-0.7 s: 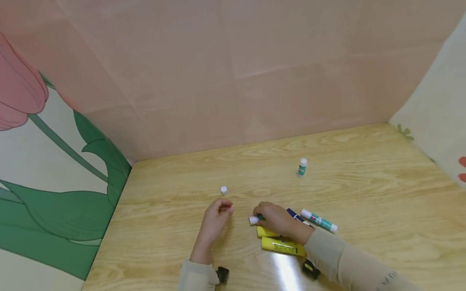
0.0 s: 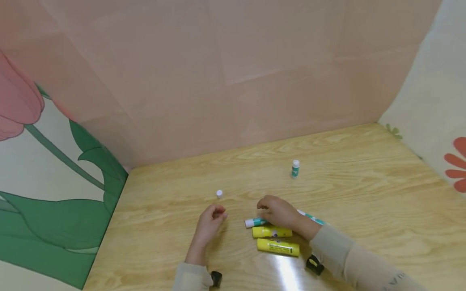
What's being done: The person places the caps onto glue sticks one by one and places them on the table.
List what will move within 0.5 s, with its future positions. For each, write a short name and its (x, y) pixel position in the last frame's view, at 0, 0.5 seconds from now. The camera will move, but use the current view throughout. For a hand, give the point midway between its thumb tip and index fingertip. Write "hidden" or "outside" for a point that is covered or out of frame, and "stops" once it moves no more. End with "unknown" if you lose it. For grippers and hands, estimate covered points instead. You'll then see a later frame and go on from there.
right hand: (271, 210) (280, 201)

